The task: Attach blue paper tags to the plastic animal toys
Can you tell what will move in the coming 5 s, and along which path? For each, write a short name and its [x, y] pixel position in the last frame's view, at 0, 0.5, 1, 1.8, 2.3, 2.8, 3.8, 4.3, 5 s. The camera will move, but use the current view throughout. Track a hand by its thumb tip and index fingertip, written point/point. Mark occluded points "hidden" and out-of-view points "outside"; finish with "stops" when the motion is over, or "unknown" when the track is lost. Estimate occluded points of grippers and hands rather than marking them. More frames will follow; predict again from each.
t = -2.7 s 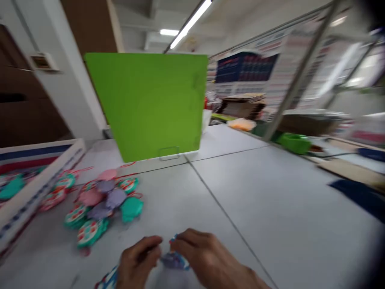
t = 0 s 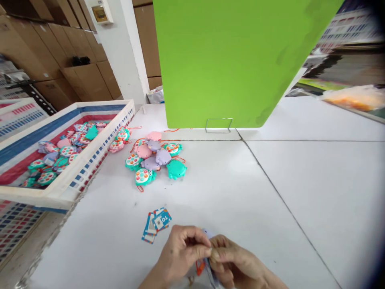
blue paper tag: [211, 273] [127, 219] [37, 161] hidden hidden hidden hidden hidden hidden
blue paper tag: [162, 218] [162, 218] [162, 218] [162, 218] [162, 218] [162, 218] [162, 218] [164, 219] [167, 227]
bundle of white plastic fasteners: [191, 279] [191, 279] [191, 279] [185, 276] [176, 273] [180, 285] [174, 278] stops

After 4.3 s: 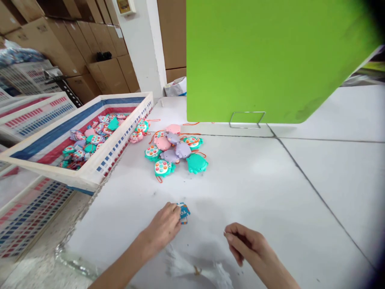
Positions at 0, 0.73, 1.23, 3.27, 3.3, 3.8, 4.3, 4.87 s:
purple plastic animal toy: [183, 150] [183, 150] [183, 150] [183, 150] [183, 150] [183, 147] [229, 196] [248, 208]
blue paper tag: [183, 211] [190, 218] [193, 224] hidden hidden hidden [237, 228] [240, 239]
left hand: [179, 222]/[184, 220] [188, 228]/[188, 229] [193, 234]/[197, 238] unknown
right hand: [225, 232]/[228, 245] [199, 230]/[205, 242] [202, 234]/[208, 248] unknown

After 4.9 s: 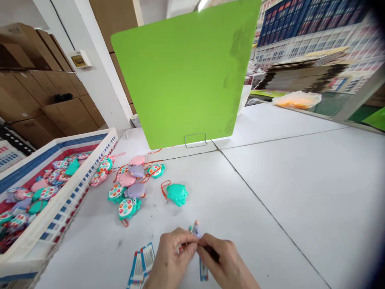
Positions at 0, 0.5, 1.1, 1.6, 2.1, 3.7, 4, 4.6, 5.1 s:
purple plastic animal toy: [194, 233] [199, 247] [205, 267] [205, 278] [203, 281] [86, 243] outside hidden hidden
blue paper tag: [203, 267] [214, 273] [207, 246] hidden hidden [79, 229] [9, 218] hidden hidden
left hand: [198, 244]/[203, 250] [209, 249]/[203, 247] [210, 250]/[207, 249] [208, 251]/[208, 255] [205, 247]/[207, 252] [82, 217]/[85, 215] [94, 267]/[98, 262] outside outside

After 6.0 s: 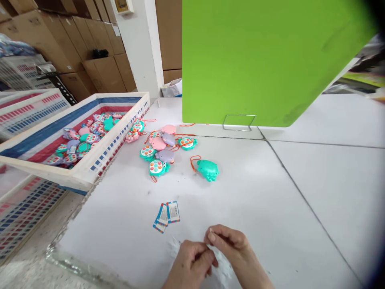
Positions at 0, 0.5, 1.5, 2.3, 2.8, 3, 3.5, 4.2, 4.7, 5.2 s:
blue paper tag: [173, 212] [175, 212] [193, 214] [196, 219] [196, 223] [196, 222] [197, 228] [201, 250] [216, 248] [227, 229]
left hand: [211, 252]/[215, 267] [177, 222]/[177, 204] [193, 218]/[194, 225] [193, 225]/[197, 235] [199, 231]/[199, 243] [199, 230]/[198, 243] [193, 233]/[197, 246] [200, 241]/[201, 254] [199, 212]/[203, 220] [200, 174]/[203, 175]
right hand: [210, 234]/[211, 245] [231, 233]/[231, 239] [200, 218]/[201, 228] [201, 223]/[209, 235] [200, 229]/[207, 240] [200, 228]/[207, 240] [202, 227]/[206, 239] [202, 234]/[206, 248] [213, 235]/[219, 247] [224, 215]/[223, 227]

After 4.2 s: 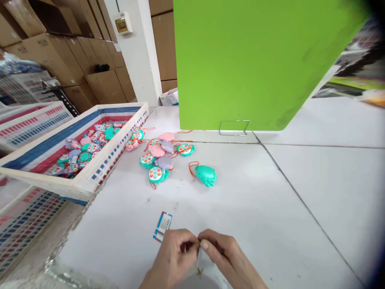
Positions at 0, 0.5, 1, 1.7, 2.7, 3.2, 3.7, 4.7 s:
teal plastic crab toy: [206, 175] [206, 175] [206, 175] [207, 175] [203, 193] [201, 194] stops
blue paper tag: [199, 255] [214, 254] [225, 235] [221, 218] [209, 218] [213, 222] [215, 228] [208, 219]
left hand: [198, 246]/[200, 259] [198, 218]/[202, 225] [198, 179]/[202, 181] [201, 182]/[203, 185] [203, 205]/[203, 211] [198, 204]/[198, 210] [195, 206]/[196, 211] [196, 205]/[195, 210]
right hand: [200, 239]/[205, 254] [211, 240]/[218, 253] [222, 220]/[223, 232] [221, 205]/[222, 216] [212, 211]/[208, 219] [218, 218]/[214, 226] [222, 224]/[221, 232] [211, 216]/[209, 220]

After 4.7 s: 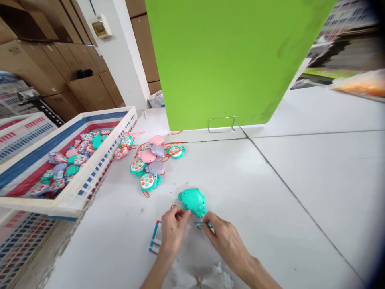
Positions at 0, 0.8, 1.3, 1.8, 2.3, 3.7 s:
teal plastic crab toy: [193, 201] [191, 201] [188, 200] [190, 205] [192, 211] [189, 215]
blue paper tag: [203, 226] [189, 231] [187, 222] [194, 232] [196, 230] hidden
left hand: [189, 212]/[189, 218] [184, 216]/[188, 217] [183, 209]/[186, 215] [196, 214]/[194, 225] [195, 219]/[194, 229] [201, 227]/[205, 232]
right hand: [205, 222]/[205, 226] [190, 213]/[190, 218] [190, 210]/[187, 211] [192, 212]/[189, 219] [212, 224]/[202, 228] [204, 222]/[204, 222]

